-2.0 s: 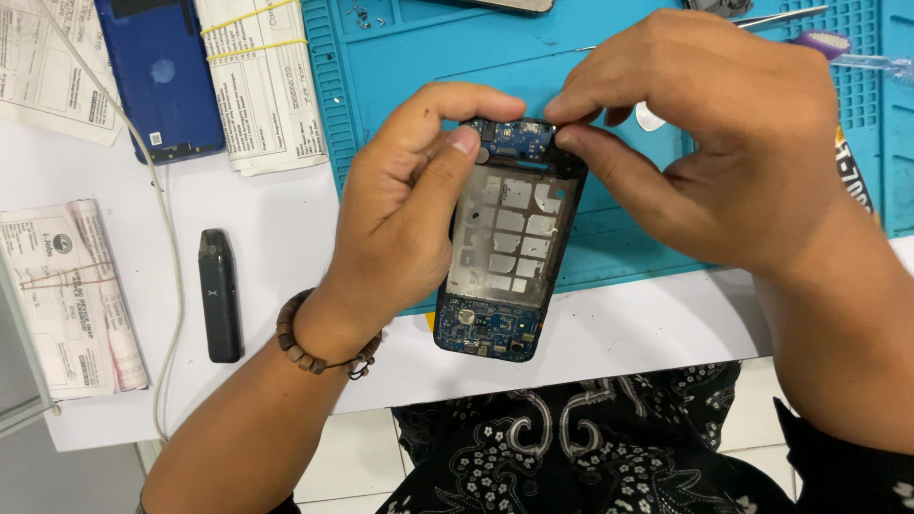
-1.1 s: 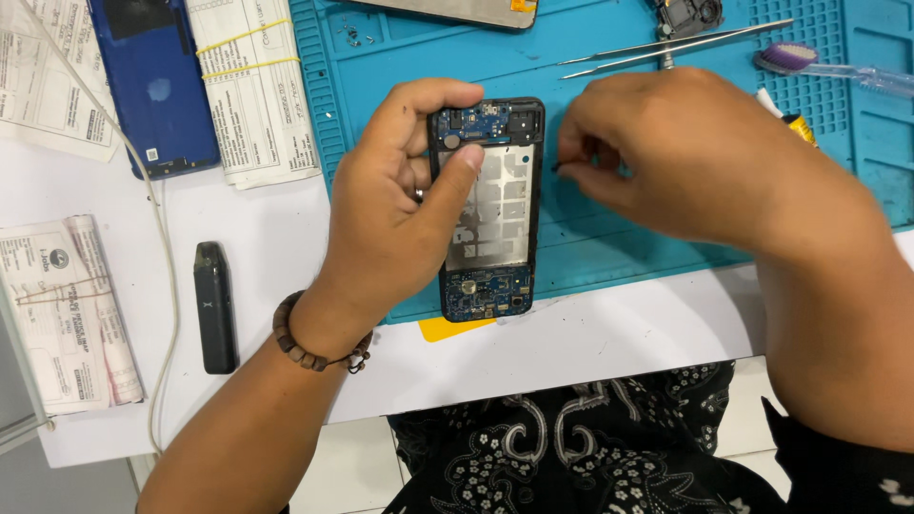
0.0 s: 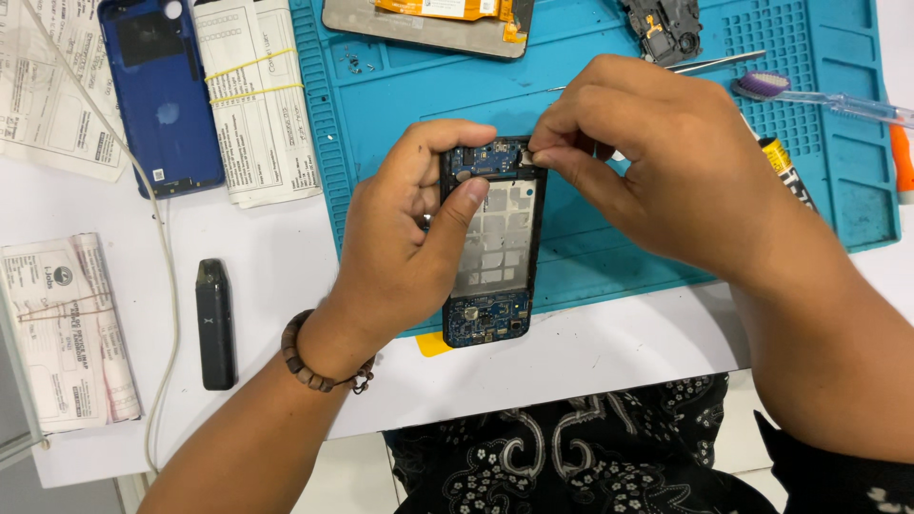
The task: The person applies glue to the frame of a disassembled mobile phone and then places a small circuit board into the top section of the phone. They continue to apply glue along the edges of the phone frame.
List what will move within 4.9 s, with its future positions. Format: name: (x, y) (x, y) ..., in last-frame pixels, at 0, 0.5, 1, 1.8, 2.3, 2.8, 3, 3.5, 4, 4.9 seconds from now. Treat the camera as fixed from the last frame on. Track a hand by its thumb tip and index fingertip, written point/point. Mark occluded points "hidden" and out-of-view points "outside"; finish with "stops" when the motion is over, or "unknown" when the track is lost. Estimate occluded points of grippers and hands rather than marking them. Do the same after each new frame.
black phone frame: (493, 243) (491, 242) (491, 244) (487, 245) (485, 243) (495, 246) (494, 248) (497, 259) (497, 267) (483, 126)
small blue circuit board: (484, 160) (482, 159) (485, 162) (479, 164) (476, 160) (486, 165) (487, 168) (488, 180) (489, 188) (574, 65)
phone motherboard with metal shields: (486, 318) (486, 317) (485, 319) (478, 319) (477, 318) (486, 322) (487, 324) (483, 333) (482, 340) (398, 181)
left hand: (480, 180)/(491, 140) (476, 180)/(487, 138) (480, 183)/(490, 141) (472, 176)/(481, 147) (461, 170)/(478, 140) (466, 179)/(489, 144) (461, 177)/(489, 154) (464, 178)/(493, 169) (470, 186)/(495, 184) (400, 153)/(412, 99)
right hand: (542, 140)/(550, 150) (532, 155)/(548, 113) (537, 161)/(531, 139) (533, 164)/(523, 147) (528, 157)/(519, 142) (504, 173)/(507, 148) (505, 175)/(508, 152) (510, 173)/(515, 164) (509, 187)/(502, 159) (600, 72)/(580, 23)

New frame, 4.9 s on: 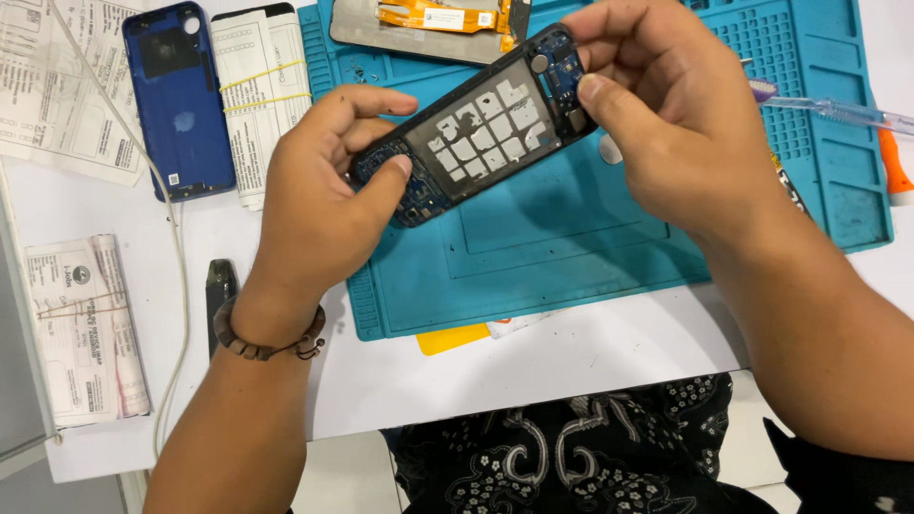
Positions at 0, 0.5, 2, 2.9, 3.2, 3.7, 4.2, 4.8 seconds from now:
black phone frame: (478, 131) (484, 174) (495, 92) (487, 98) (486, 98) (500, 89) (410, 127) (454, 209)
small blue circuit board: (563, 74) hidden (521, 206) (511, 211) (504, 205) (485, 238) stops
phone motherboard with metal shields: (397, 183) hidden hidden hidden hidden (426, 201) stops
left hand: (400, 157)/(411, 107) (424, 216)/(425, 182) (518, 217)/(509, 196) (513, 213)/(508, 214) (506, 219)/(501, 217) (439, 175)/(439, 131) (373, 176)/(349, 69) (480, 195)/(445, 96)
right hand: (587, 81)/(567, 35) (526, 215)/(538, 168) (549, 131)/(498, 104) (534, 150)/(497, 121) (529, 150)/(495, 123) (506, 169)/(516, 82) (470, 251)/(478, 124) (856, 114)/(912, 87)

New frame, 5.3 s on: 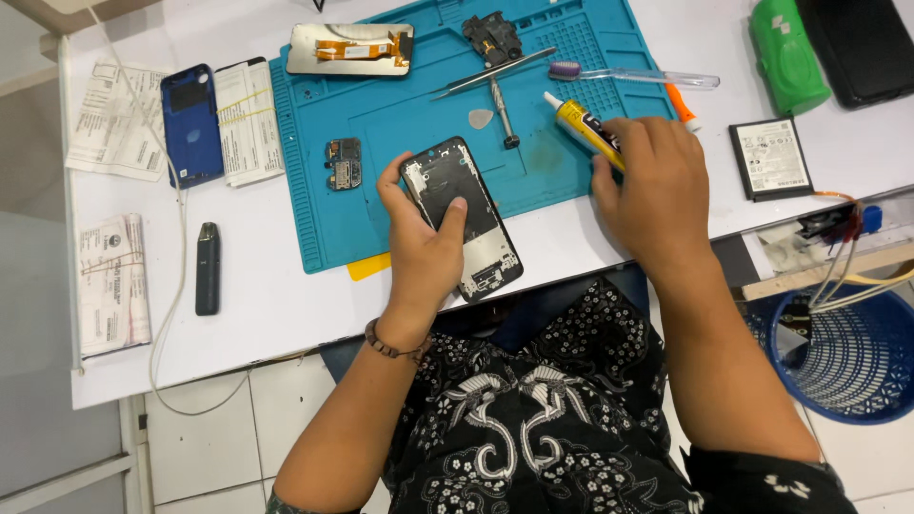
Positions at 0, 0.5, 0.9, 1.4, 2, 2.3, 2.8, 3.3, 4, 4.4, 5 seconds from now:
black phone frame: (461, 218) (470, 231) (464, 214) (464, 214) (464, 214) (464, 214) (473, 214) (476, 229) (454, 239) (457, 251) (447, 246)
yellow T-7000 glue tube: (593, 133) (595, 182) (529, 240) (528, 285) (577, 206) (609, 168) (607, 167) (610, 171) (604, 183) (550, 202) (534, 199)
white glue cap: (551, 100) (523, 158) (492, 209) (447, 285) (431, 232) (400, 139) (399, 142) (399, 142) (399, 142) hidden hidden
left hand: (457, 200)/(414, 157) (465, 208)/(413, 179) (457, 269)/(458, 262) (420, 266)/(449, 297) (417, 230)/(433, 274) (398, 142)/(389, 146) (465, 203)/(424, 163) (483, 227)/(432, 159) (450, 213)/(442, 193) (455, 230)/(464, 212) (448, 220)/(457, 194)
right hand: (603, 157)/(609, 127) (615, 203)/(618, 179) (558, 245)/(546, 210) (498, 311)/(486, 285) (557, 225)/(548, 204) (604, 162)/(589, 152) (593, 169)/(581, 153) (592, 170)/(581, 141) (579, 190)/(576, 165) (501, 219)/(510, 186) (503, 216)/(512, 186)

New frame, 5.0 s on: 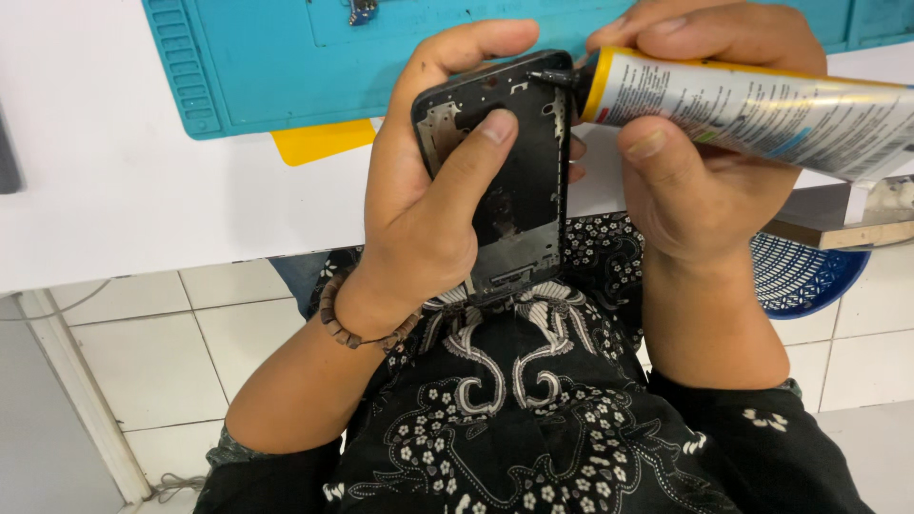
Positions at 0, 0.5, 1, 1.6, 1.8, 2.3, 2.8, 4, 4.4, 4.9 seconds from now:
yellow T-7000 glue tube: (750, 111) (773, 101) (770, 105) (780, 102) (781, 103) (790, 110) (691, 136) (693, 109) (672, 131) (664, 144)
left hand: (510, 115)/(524, 37) (512, 118)/(526, 42) (514, 118)/(528, 44) (514, 116)/(528, 45) (512, 115)/(526, 44) (508, 113)/(521, 47) (509, 122)/(505, 7) (491, 119)/(481, 16) stops
right hand: (642, 132)/(668, 48) (664, 99)/(679, 38) (651, 102)/(672, 40) (657, 91)/(676, 36) (659, 89)/(680, 37) (664, 88)/(691, 35) (575, 80)/(613, 34) (582, 70)/(608, 20) (574, 83)/(593, 41) (567, 92)/(592, 57)

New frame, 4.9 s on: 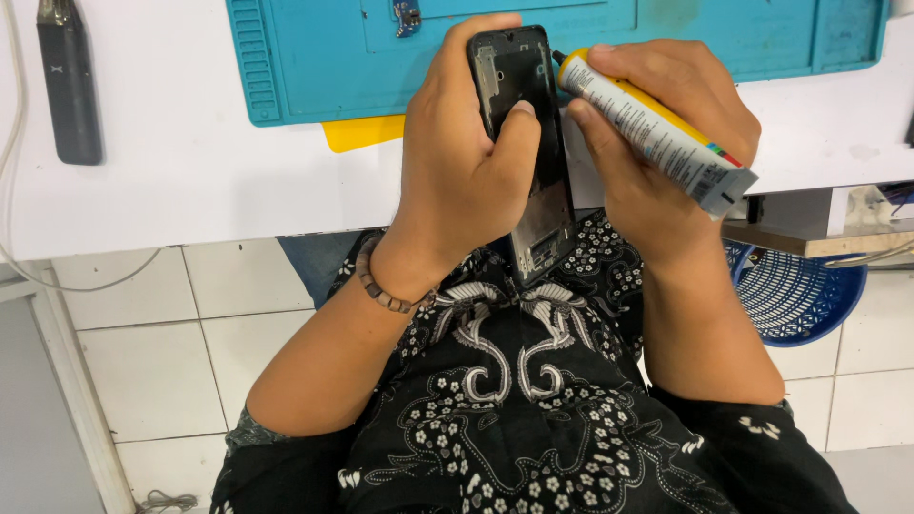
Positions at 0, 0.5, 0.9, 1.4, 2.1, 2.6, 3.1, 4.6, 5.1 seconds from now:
black phone frame: (533, 160) (532, 160) (531, 155) outside outside outside outside outside outside
yellow T-7000 glue tube: (654, 130) (655, 148) (659, 159) outside outside outside outside outside outside
left hand: (516, 108)/(513, 28) (515, 110)/(516, 29) (516, 106)/(517, 24) outside outside outside outside outside outside
right hand: (575, 88)/(596, 59) (580, 106)/(600, 81) (585, 120)/(605, 93) outside outside outside outside outside outside

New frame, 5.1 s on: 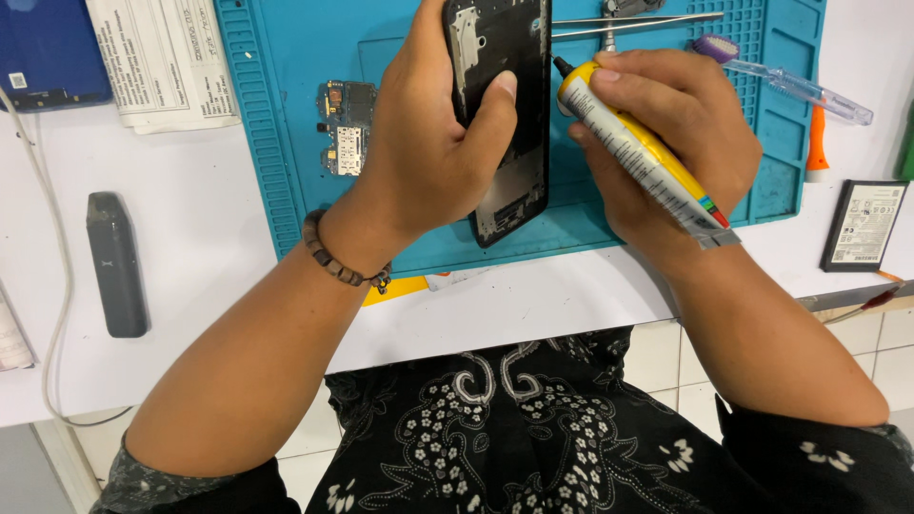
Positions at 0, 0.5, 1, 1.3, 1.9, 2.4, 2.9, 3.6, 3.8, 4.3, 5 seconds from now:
black phone frame: (507, 110) (504, 108) (503, 112) (504, 113) (505, 113) (506, 118) (501, 132) (488, 197) (478, 237) (470, 244) (470, 245)
yellow T-7000 glue tube: (643, 153) (636, 172) (627, 190) (621, 205) (614, 254) (605, 289) (622, 295) (666, 236) (657, 232) (636, 215) (641, 232)
left hand: (509, 75)/(495, 8) (509, 75)/(492, 22) (503, 76)/(493, 46) (502, 77)/(485, 65) (506, 80)/(487, 67) (506, 83)/(486, 71) (501, 92)/(491, 38) (498, 229)/(382, 99) (493, 274)/(364, 182) (499, 282)/(361, 214) (498, 280)/(367, 219)
right hand: (574, 111)/(601, 87) (572, 133)/(590, 106) (566, 155)/(584, 129) (562, 172)/(582, 149) (564, 220)/(580, 200) (561, 258)/(578, 236) (566, 258)/(579, 236) (598, 223)/(618, 185) (589, 215)/(604, 178) (570, 192)/(588, 160) (571, 209)/(590, 180)

